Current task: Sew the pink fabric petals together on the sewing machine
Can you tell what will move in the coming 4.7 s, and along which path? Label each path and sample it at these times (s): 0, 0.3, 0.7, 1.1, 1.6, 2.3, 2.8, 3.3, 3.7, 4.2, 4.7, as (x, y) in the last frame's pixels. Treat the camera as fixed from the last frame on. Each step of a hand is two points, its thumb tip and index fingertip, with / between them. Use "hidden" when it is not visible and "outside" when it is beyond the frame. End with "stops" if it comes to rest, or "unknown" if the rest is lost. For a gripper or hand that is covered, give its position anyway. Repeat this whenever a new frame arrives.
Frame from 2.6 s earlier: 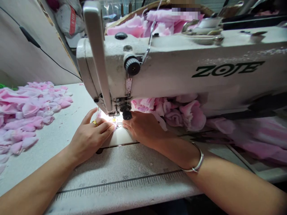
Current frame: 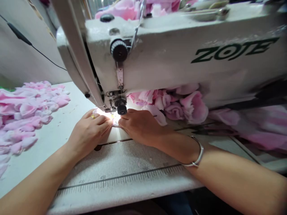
left hand: (111, 125)/(113, 123) (108, 123)/(112, 121) (106, 121)/(107, 119) (109, 126)/(112, 125) (106, 121)/(108, 120) (110, 124)/(111, 123) (107, 124)/(109, 124) (110, 123)/(109, 123) stops

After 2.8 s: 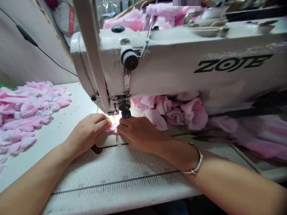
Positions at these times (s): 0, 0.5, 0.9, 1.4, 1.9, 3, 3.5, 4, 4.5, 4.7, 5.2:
pink fabric flower bud: (113, 127) (115, 126) (115, 126) (113, 126) (114, 126) (101, 117) (102, 116) (107, 123) (110, 122) (112, 124) (112, 124)
left hand: (109, 127)/(110, 126) (112, 126)/(111, 126) (111, 126)/(112, 126) (111, 127)/(111, 125) (113, 126)/(112, 125) (112, 128)/(110, 130) (111, 124)/(109, 124) (100, 122)/(103, 124) (107, 133)/(117, 133) (106, 130)/(114, 128) (110, 125)/(109, 124)
right hand: (121, 131)/(122, 132) (123, 130)/(123, 131) (124, 131)/(123, 131) (125, 130)/(124, 131) (127, 128)/(124, 130) (128, 122)/(128, 127) (129, 119)/(127, 123) (126, 123)/(128, 124) (118, 124)/(119, 126) (124, 123)/(126, 125) (123, 125)/(123, 127)

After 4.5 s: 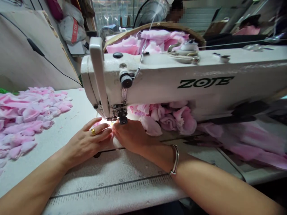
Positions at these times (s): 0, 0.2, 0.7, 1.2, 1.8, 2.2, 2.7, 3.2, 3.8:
left hand: (105, 138)/(115, 137) (105, 134)/(112, 133) (109, 130)/(108, 129) (107, 133)/(114, 130) (109, 136)/(115, 133) (109, 133)/(113, 131) (109, 134)/(112, 133) (108, 135)/(113, 131) (110, 136)/(114, 133)
right hand: (116, 129)/(117, 131) (122, 128)/(123, 130) (121, 130)/(121, 132) (121, 132)/(122, 134) (122, 135)/(123, 136) (122, 131)/(123, 133) (121, 133)/(122, 134) (122, 128)/(123, 131) (123, 132)/(124, 134)

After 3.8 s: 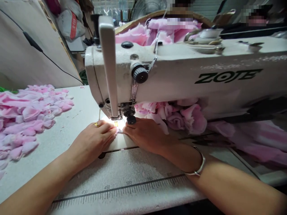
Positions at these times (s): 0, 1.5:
pink fabric flower bud: (116, 129) (109, 125)
right hand: (127, 132)/(128, 134) (132, 126)/(132, 130)

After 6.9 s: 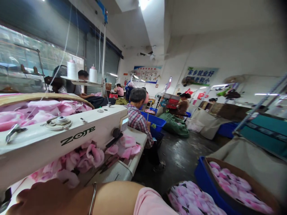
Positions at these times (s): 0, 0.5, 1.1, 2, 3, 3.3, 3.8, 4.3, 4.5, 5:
pink fabric petal piece: (68, 178) (68, 178) (68, 178) (68, 178) (68, 178) (65, 175) outside outside outside outside

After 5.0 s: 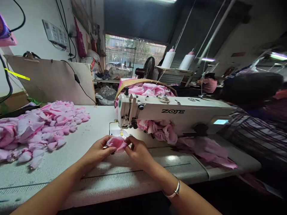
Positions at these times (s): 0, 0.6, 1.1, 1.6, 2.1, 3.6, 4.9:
pink fabric petal piece: (117, 143) (115, 147) (110, 154) (112, 154) (113, 153) (112, 145) (116, 144)
metal tweezers: (130, 145) (131, 142) (128, 142) (125, 142) (122, 142) (123, 151) (123, 151)
left hand: (118, 148)/(119, 141) (114, 142)/(111, 146) (114, 152)/(112, 151) (114, 153)/(116, 148) (114, 149)/(116, 148) (117, 137)/(116, 139) (39, 128)/(38, 128)
right hand: (125, 146)/(124, 145) (124, 141)/(125, 141) (112, 145)/(114, 145) (115, 146)/(114, 145) (115, 145)/(115, 144) (124, 159)/(116, 152) (138, 152)/(130, 147)

